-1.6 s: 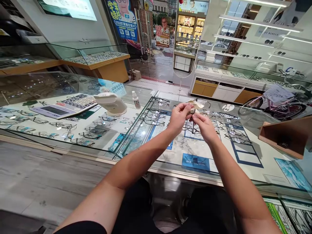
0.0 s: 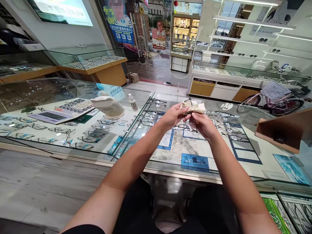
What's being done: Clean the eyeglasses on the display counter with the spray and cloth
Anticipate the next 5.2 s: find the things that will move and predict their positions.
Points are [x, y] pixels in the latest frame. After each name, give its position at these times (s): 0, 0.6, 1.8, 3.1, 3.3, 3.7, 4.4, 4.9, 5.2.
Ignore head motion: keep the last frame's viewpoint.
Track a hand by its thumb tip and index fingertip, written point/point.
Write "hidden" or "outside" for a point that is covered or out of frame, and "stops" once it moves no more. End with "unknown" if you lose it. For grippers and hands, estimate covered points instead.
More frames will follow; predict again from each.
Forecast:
dark-framed eyeglasses: [190, 111] [188, 111] [189, 112] [188, 114] [190, 112] [189, 112] [190, 111] [193, 105] [190, 115]
cream cleaning cloth: [195, 108] [193, 107] [192, 107] [191, 111] [193, 108] [192, 109] [193, 107] [187, 105] [183, 113]
left hand: [193, 108]/[190, 109] [193, 110]/[189, 107] [192, 111]/[190, 107] [188, 103]/[187, 109] [192, 111]/[189, 108] [188, 104]/[188, 110] [192, 110]/[190, 108] [182, 97]/[187, 101] [180, 102]/[185, 109]
right hand: [191, 114]/[187, 120] [190, 115]/[186, 119] [190, 116]/[188, 119] [188, 117]/[184, 119] [191, 115]/[187, 118] [189, 115]/[186, 119] [191, 115]/[187, 117] [200, 110]/[195, 113] [201, 117]/[198, 120]

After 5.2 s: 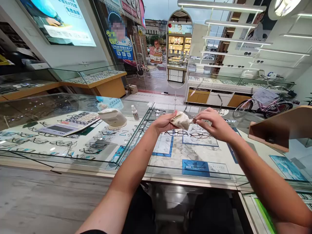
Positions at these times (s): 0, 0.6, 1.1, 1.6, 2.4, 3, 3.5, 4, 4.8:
dark-framed eyeglasses: [188, 122] [183, 130] [188, 111] [190, 116] [189, 116] [189, 116] [190, 116] [189, 115] [184, 117]
cream cleaning cloth: [181, 120] [183, 137] [187, 121] [188, 128] [190, 129] [190, 128] [188, 128] [179, 116] [183, 115]
left hand: [178, 111]/[183, 117] [185, 131]/[186, 137] [188, 119]/[188, 119] [190, 118]/[189, 123] [190, 120]/[189, 125] [190, 119]/[189, 124] [190, 118]/[188, 124] [175, 106]/[181, 110] [179, 108]/[184, 109]
right hand: [196, 122]/[194, 125] [195, 127]/[196, 129] [191, 110]/[189, 110] [190, 116]/[189, 118] [190, 116]/[189, 119] [190, 115]/[190, 118] [191, 115]/[190, 117] [191, 116]/[189, 117] [184, 120]/[183, 123]

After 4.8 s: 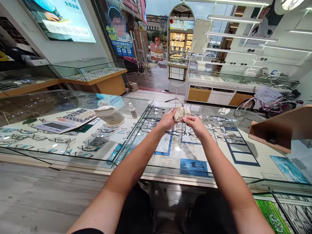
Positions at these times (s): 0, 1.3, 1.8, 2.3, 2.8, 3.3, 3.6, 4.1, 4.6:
left hand: [178, 106]/[182, 108] [174, 109]/[180, 110] [175, 108]/[183, 105] [173, 106]/[178, 104] [172, 105]/[180, 105] [174, 108]/[180, 105] [179, 111]/[181, 106] [179, 109]/[182, 113] [181, 112]/[182, 113]

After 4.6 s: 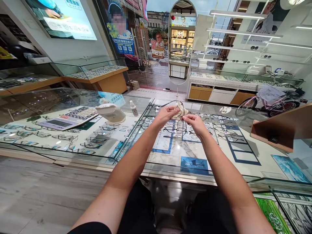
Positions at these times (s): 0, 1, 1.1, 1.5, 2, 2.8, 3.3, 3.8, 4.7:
dark-framed eyeglasses: [181, 116] [180, 117] [180, 117] [180, 118] [182, 117] [181, 117] [188, 113] [188, 120] [185, 105]
cream cleaning cloth: [180, 112] [179, 113] [178, 113] [178, 114] [180, 114] [178, 115] [176, 112] [176, 119] [181, 112]
left hand: [182, 110]/[182, 111] [184, 110]/[181, 114] [182, 108]/[180, 115] [183, 117]/[181, 117] [183, 115]/[182, 115] [182, 109]/[180, 115] [177, 106]/[177, 109] [177, 112]/[179, 117] [182, 113]/[184, 115]
right hand: [182, 117]/[181, 120] [180, 119]/[182, 123] [180, 119]/[182, 124] [181, 120]/[182, 124] [183, 117]/[183, 121] [181, 119]/[180, 122] [191, 113]/[190, 114] [194, 118]/[197, 121] [190, 105]/[192, 109]

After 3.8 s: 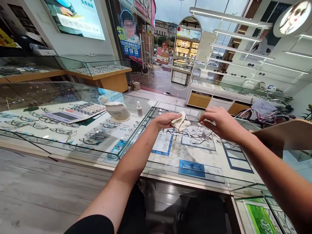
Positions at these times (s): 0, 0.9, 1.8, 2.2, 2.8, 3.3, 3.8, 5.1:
dark-framed eyeglasses: [194, 124] [191, 110] [194, 114] [194, 115] [194, 115] [194, 115] [194, 115] [198, 114]
cream cleaning cloth: [181, 122] [188, 116] [188, 122] [190, 122] [189, 122] [189, 122] [189, 122] [193, 153]
left hand: [183, 115]/[183, 121] [189, 116]/[189, 119] [194, 116]/[192, 122] [196, 120]/[195, 121] [194, 116]/[194, 120] [194, 115]/[193, 121] [193, 115]/[193, 122] [195, 123]/[188, 114]
right hand: [200, 122]/[202, 125] [196, 110]/[197, 114] [194, 115]/[191, 117] [195, 115]/[192, 116] [194, 115]/[192, 117] [194, 115]/[192, 117] [194, 115]/[192, 117] [204, 115]/[203, 120]

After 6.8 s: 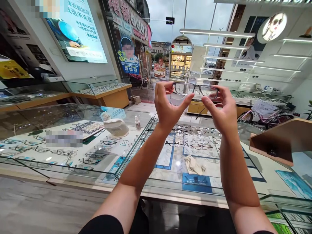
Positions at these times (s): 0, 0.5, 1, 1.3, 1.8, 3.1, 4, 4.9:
dark-framed eyeglasses: [194, 89] [194, 90] [191, 89] [190, 90] [191, 91] [191, 89] [188, 92] [189, 95]
left hand: [193, 95]/[174, 84] [190, 97]/[175, 84] [187, 93]/[172, 85] [188, 95]/[171, 84] [188, 95]/[172, 85] [187, 98]/[170, 84] [189, 97]/[173, 86] [188, 98]/[175, 91]
right hand: [202, 99]/[210, 88] [200, 100]/[211, 87] [197, 99]/[209, 86] [196, 100]/[206, 90] [197, 99]/[208, 90] [195, 99]/[209, 84] [192, 101]/[199, 95] [195, 99]/[204, 93]

